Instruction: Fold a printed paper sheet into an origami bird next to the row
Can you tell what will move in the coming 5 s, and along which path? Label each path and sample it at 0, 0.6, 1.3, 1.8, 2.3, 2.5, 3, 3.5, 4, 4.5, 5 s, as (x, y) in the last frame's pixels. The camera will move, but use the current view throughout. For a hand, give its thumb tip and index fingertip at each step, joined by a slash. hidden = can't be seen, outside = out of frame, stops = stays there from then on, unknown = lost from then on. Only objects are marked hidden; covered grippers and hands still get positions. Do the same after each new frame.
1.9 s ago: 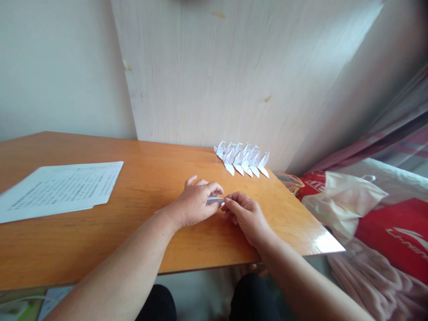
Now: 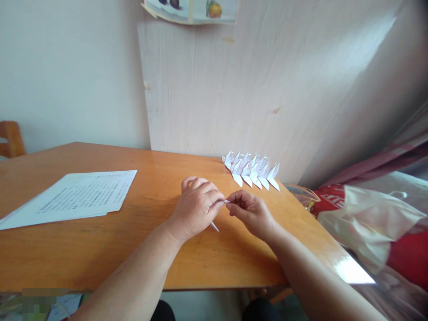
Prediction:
folded white printed origami paper: (221, 203) (222, 203) (212, 230) (207, 214) (202, 214) (208, 217) (212, 216) (213, 220) (216, 218) (216, 218) (215, 215)
left hand: (222, 201)/(222, 204) (222, 201)/(223, 204) (221, 209)/(220, 212) (202, 197)/(205, 197) (187, 200)/(188, 203) (194, 205)/(198, 203) (199, 213)/(214, 200) (203, 213)/(210, 215) (216, 220)/(210, 214) (217, 219)/(214, 213) (217, 216)/(218, 215)
right hand: (228, 206)/(229, 205) (228, 205)/(229, 207) (234, 204)/(232, 204) (231, 208)/(228, 211) (229, 223)/(216, 206) (232, 224)/(220, 214) (228, 217)/(218, 212) (228, 228)/(222, 236) (231, 227)/(224, 236) (231, 225)/(221, 230) (229, 227)/(218, 229)

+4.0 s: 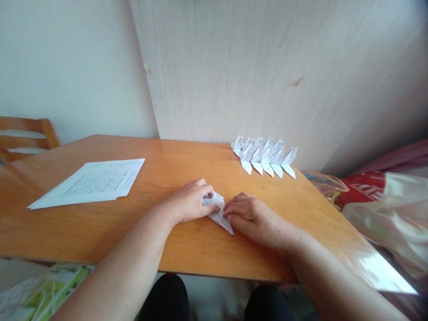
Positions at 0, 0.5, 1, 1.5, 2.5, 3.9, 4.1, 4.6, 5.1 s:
left hand: (218, 208)/(213, 201) (219, 207)/(216, 201) (219, 204)/(220, 203) (221, 209)/(220, 203) (221, 218)/(217, 171) (211, 201)/(212, 200) (212, 202)/(214, 203) (206, 211)/(220, 207) (209, 228)/(221, 223)
right hand: (232, 216)/(224, 225) (233, 214)/(222, 218) (230, 216)/(218, 217) (232, 217)/(222, 219) (223, 193)/(218, 193) (217, 200)/(212, 196) stops

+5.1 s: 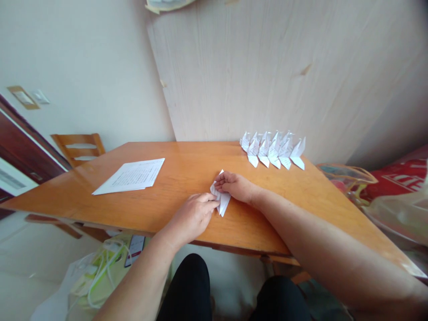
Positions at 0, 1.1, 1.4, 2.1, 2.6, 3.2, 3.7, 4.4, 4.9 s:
left hand: (213, 209)/(224, 207) (208, 208)/(220, 202) (210, 216)/(223, 213) (211, 221)/(224, 219) (208, 217)/(223, 209) (213, 221)/(228, 218) (218, 228)/(228, 224) (221, 220)/(227, 203) (227, 231)/(229, 210)
right hand: (220, 191)/(217, 184) (221, 191)/(217, 184) (221, 191)/(217, 184) (221, 191)/(217, 184) (221, 191)/(217, 184) (221, 192)/(217, 184) (221, 192)/(217, 184) (220, 191)/(216, 184) (230, 174)/(228, 171)

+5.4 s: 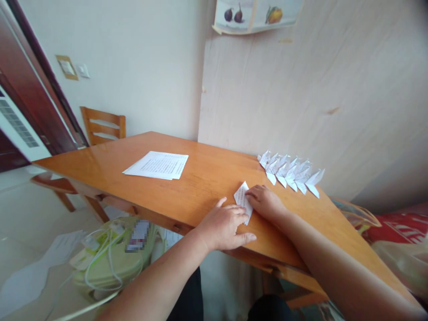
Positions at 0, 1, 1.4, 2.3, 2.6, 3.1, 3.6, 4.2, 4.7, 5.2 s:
folded white printed origami paper: (243, 200) (249, 231) (249, 271) (222, 295) (226, 294) (221, 296) (212, 317) (216, 301) (214, 291) (205, 265)
left hand: (256, 240)/(251, 225) (241, 258)/(246, 256) (218, 225)/(221, 221) (215, 279)/(222, 250) (211, 276)/(221, 255) (223, 278)/(225, 257) (190, 253)/(203, 231) (154, 228)/(181, 219) (218, 281)/(222, 258) (210, 258)/(211, 235)
right hand: (250, 196)/(246, 196) (269, 249)/(259, 220) (267, 269)/(266, 274) outside/(219, 299) outside/(221, 306) outside outside outside outside (225, 317)/outside

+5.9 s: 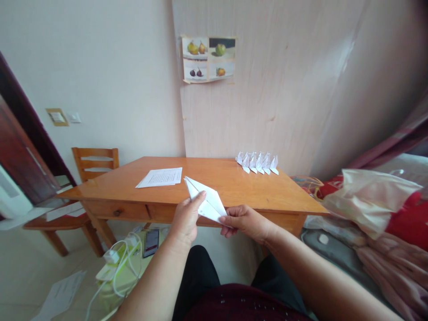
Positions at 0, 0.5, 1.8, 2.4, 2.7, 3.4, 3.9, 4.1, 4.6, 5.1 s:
folded white printed origami paper: (209, 202) (209, 201) (209, 208) (225, 220) (227, 224) (222, 213) (217, 211) stops
left hand: (208, 193)/(207, 194) (212, 197)/(210, 196) (212, 203)/(214, 203) (229, 219)/(233, 219) (232, 223)/(233, 226) (226, 218)/(228, 212) (222, 218)/(224, 209) stops
right hand: (221, 220)/(223, 228) (220, 220)/(223, 228) (232, 218)/(231, 224) (227, 203)/(227, 207) (229, 202)/(233, 208) (230, 203)/(229, 193) (235, 231)/(229, 227) stops

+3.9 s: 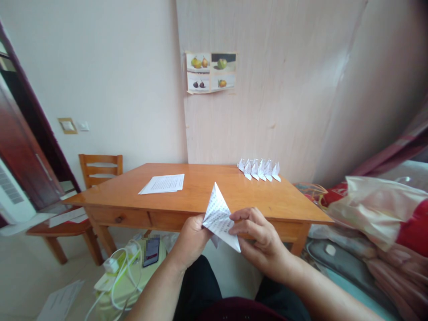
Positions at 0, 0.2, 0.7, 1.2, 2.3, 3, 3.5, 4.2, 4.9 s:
folded white printed origami paper: (219, 219) (219, 219) (218, 220) (219, 219) (229, 225) (230, 233) (232, 229) (238, 242) (240, 245)
left hand: (224, 226)/(226, 217) (224, 226)/(226, 217) (224, 226)/(226, 217) (225, 226)/(228, 215) (224, 229)/(233, 220) (221, 231)/(232, 219) (234, 241)/(242, 238) (241, 252)/(243, 257) (243, 255)/(244, 259)
right hand: (237, 239)/(231, 236) (237, 241)/(230, 237) (238, 240)/(231, 237) (240, 240)/(231, 237) (247, 236)/(243, 233) (256, 252)/(241, 250) (249, 242)/(243, 238) (243, 225)/(245, 216) (244, 219)/(246, 227)

